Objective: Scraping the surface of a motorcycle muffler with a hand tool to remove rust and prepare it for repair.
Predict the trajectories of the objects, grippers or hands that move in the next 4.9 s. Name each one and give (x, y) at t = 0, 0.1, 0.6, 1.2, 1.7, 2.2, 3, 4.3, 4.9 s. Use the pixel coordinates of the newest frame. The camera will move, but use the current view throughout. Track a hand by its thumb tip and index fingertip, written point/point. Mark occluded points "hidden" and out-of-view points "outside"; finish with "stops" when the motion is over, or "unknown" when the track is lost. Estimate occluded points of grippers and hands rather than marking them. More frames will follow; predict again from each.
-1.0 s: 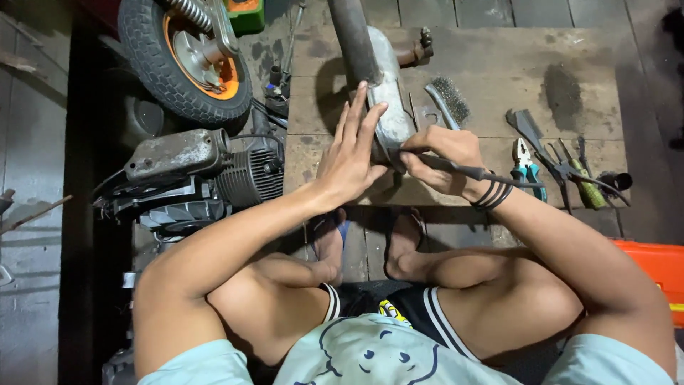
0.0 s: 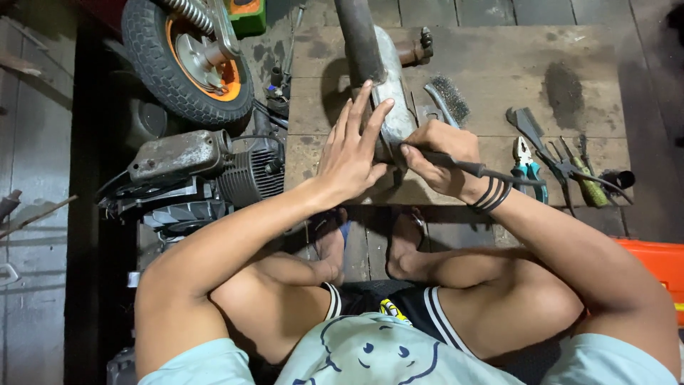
left hand: (383, 165)/(390, 99) (385, 165)/(392, 99) (386, 165)/(392, 99) (387, 165)/(392, 97) (385, 165)/(391, 98) (385, 167)/(391, 98) (385, 165)/(391, 98) (384, 163)/(387, 93) (382, 165)/(366, 90)

